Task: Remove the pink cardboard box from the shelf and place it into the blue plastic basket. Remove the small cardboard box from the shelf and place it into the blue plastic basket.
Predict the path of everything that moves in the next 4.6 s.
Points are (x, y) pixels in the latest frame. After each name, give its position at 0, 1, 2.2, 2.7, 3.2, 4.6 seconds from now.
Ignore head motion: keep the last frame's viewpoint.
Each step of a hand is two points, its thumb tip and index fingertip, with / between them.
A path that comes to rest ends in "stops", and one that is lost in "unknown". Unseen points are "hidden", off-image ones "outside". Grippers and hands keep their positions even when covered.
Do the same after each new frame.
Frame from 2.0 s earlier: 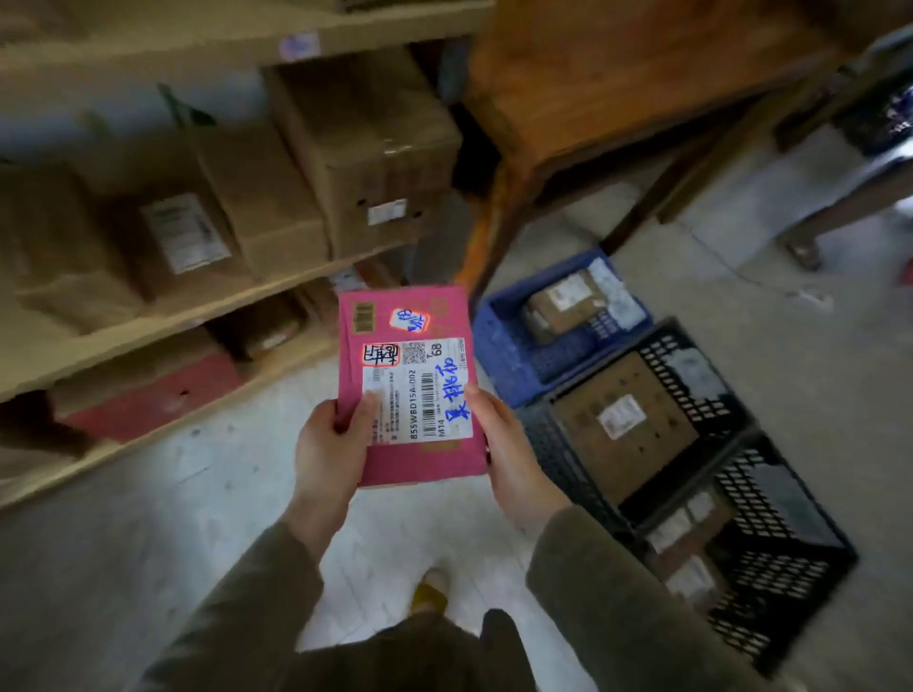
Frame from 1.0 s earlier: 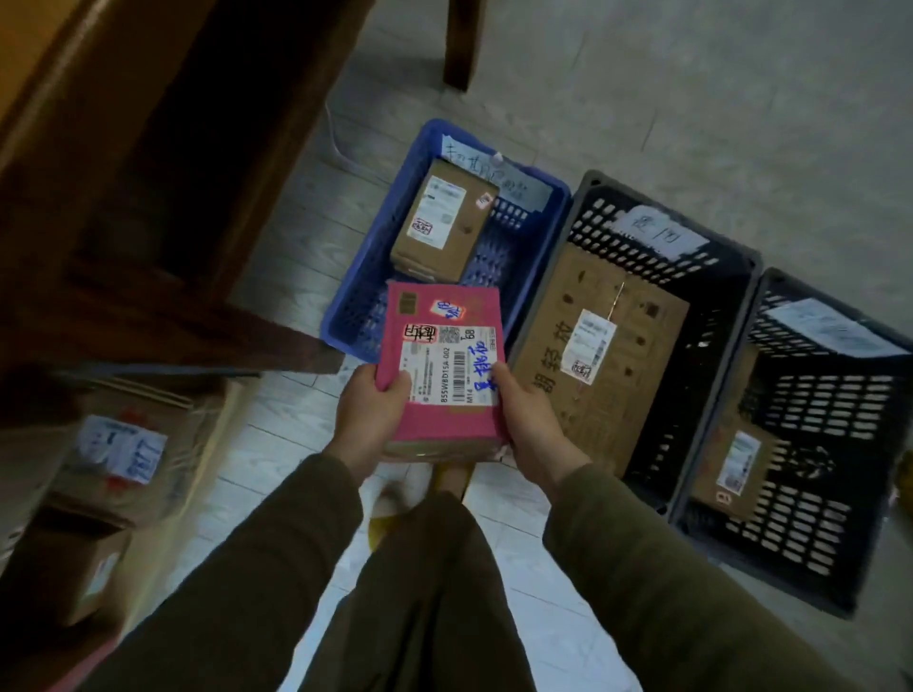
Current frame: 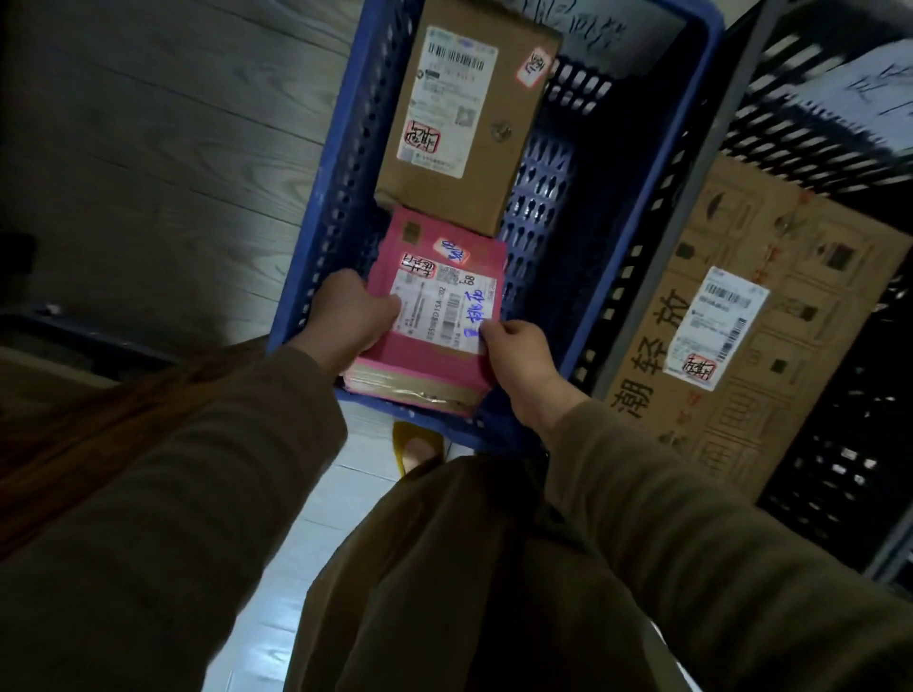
pink cardboard box: (432, 310) (434, 298) (410, 311) (415, 302) (420, 315) (420, 315)
left hand: (394, 295)/(387, 302) (384, 302)/(381, 286) (412, 346)/(411, 345) (418, 339)/(409, 335) (436, 320)/(439, 326) unknown
right hand: (484, 325)/(472, 341) (460, 331)/(475, 315) (442, 295)/(439, 260) (449, 291)/(448, 266) (504, 261)/(505, 272) unknown

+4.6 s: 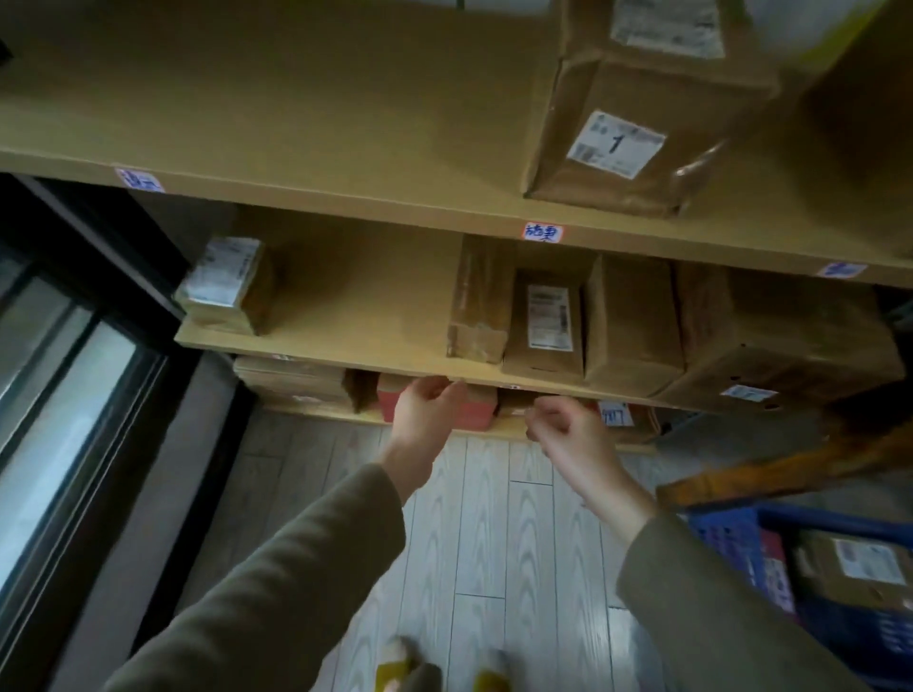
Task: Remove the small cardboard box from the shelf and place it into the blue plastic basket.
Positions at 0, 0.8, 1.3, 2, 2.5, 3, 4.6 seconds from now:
narrow taped cardboard box with 'clap' print: (481, 300) (441, 310) (436, 320) (480, 374) (769, 624) outside (865, 635)
left hand: (465, 382)/(460, 379) (454, 334)/(423, 330) (407, 342)/(390, 332) (458, 395)/(447, 383) (751, 593)/(717, 579) outside (853, 624)/(841, 633)
right hand: (521, 407)/(524, 397) (497, 350)/(490, 335) (490, 353)/(471, 354) (516, 377)/(482, 384) (809, 640)/(767, 624) outside (849, 642)/(843, 634)

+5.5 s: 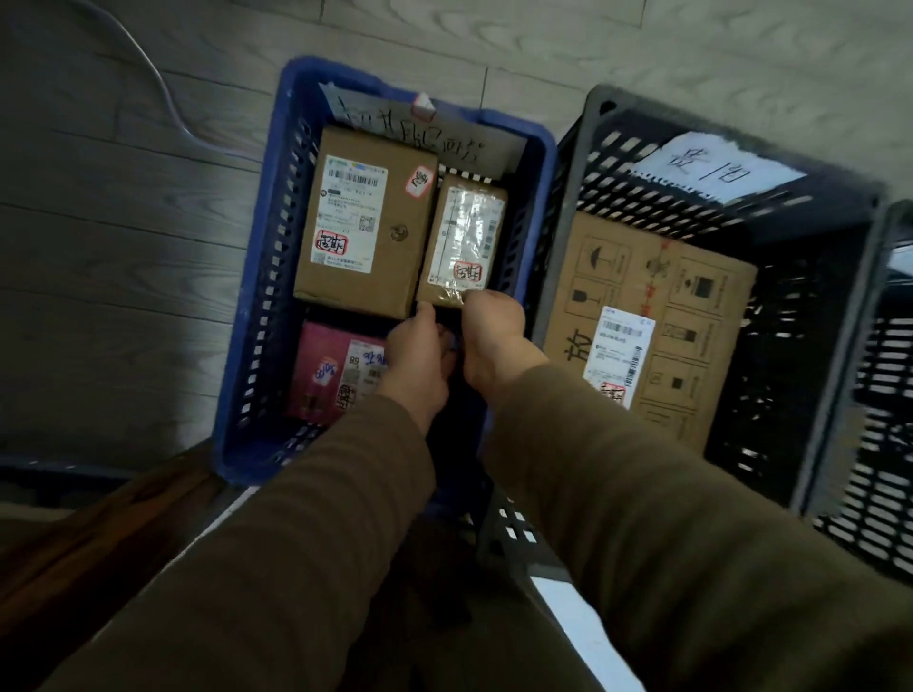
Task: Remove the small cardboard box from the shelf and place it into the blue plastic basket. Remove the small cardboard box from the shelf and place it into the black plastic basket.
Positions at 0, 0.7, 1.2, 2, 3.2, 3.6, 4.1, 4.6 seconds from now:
right hand: (465, 306)/(458, 289) outside/(741, 666) unknown

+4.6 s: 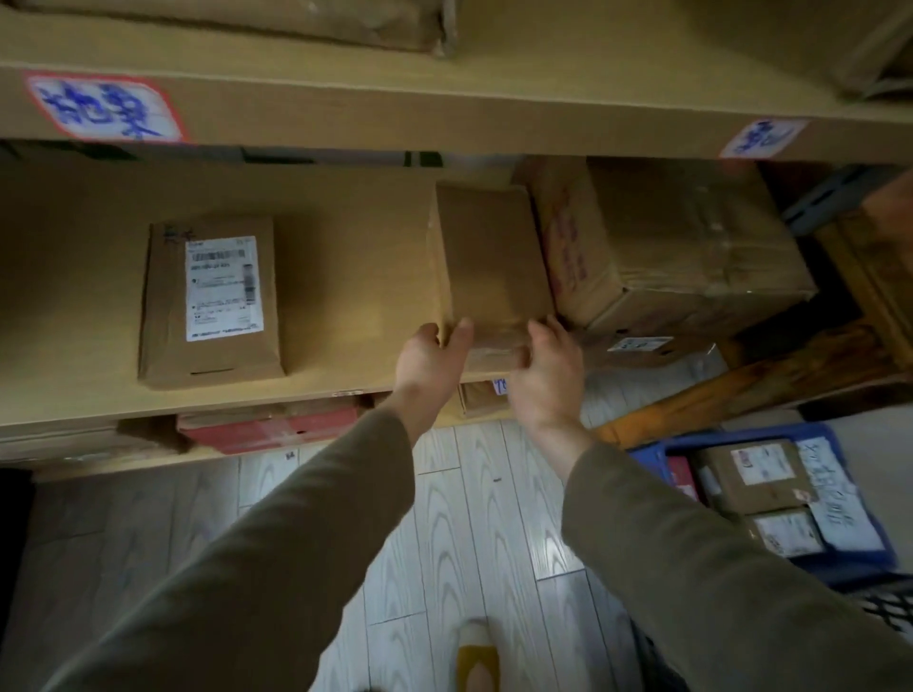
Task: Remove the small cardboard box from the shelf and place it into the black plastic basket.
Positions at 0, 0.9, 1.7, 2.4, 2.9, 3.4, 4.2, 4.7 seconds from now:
oblong cardboard box with blue-marked label and sticker: (489, 271) (439, 270) (397, 311) (433, 366) (623, 558) outside outside outside
left hand: (465, 315)/(456, 334) (376, 299)/(377, 306) (393, 374)/(346, 342) (395, 435)/(372, 411) (609, 597)/(587, 584) outside outside outside
right hand: (527, 342)/(535, 310) (492, 323)/(504, 340) (482, 344)/(455, 353) (490, 378)/(462, 382) (685, 585)/(643, 602) outside outside outside

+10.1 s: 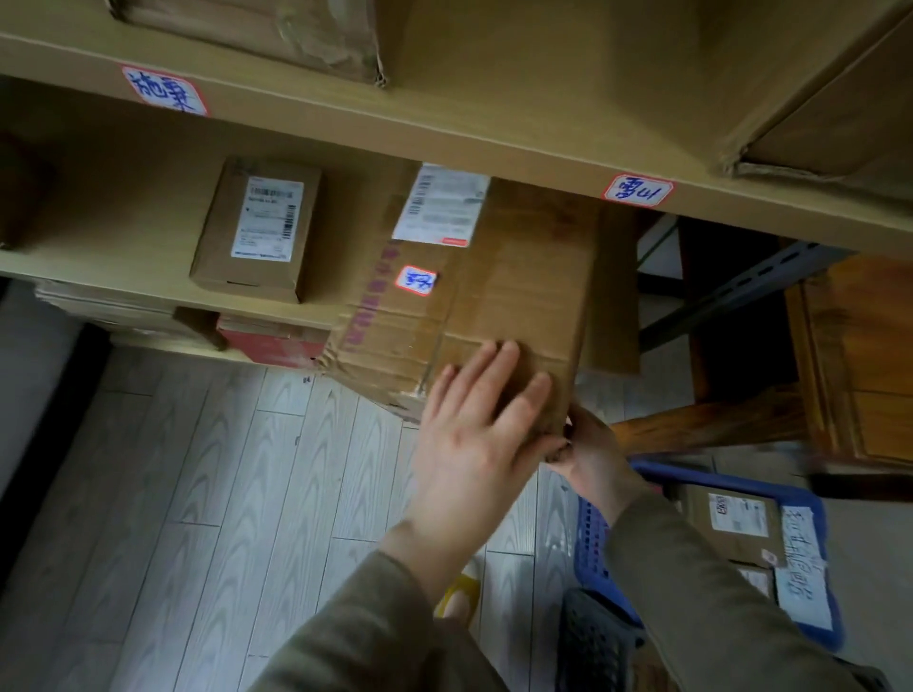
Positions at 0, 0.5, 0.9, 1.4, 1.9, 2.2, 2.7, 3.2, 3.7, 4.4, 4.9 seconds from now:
large cardboard box with holes and purple print: (471, 297) (508, 300) (514, 310) (628, 280) (623, 265) (628, 260) (630, 292) hidden hidden hidden hidden
cardboard box marked 9817: (517, 375) (517, 375) (517, 375) (517, 375) (517, 375) (517, 375) (517, 375) (502, 350) (516, 361) (502, 372) (502, 372)
left hand: (559, 430)/(543, 377) (585, 440)/(563, 416) (435, 315)/(425, 314) (602, 257)/(576, 260) (603, 233)/(579, 233) (577, 244)/(564, 262) (454, 419)/(454, 436) (470, 366)/(461, 369) (466, 393)/(463, 375) (445, 361)/(437, 354) (397, 341)/(384, 339)
right hand: (562, 395)/(534, 397) (591, 374)/(553, 372) (591, 377)/(582, 366) (736, 294)/(730, 325) (722, 272)/(714, 303) (736, 274)/(720, 303) (553, 425)/(550, 438) (537, 371)/(553, 379) (533, 415)/(539, 402) (543, 401)/(548, 401) (434, 343)/(443, 340)

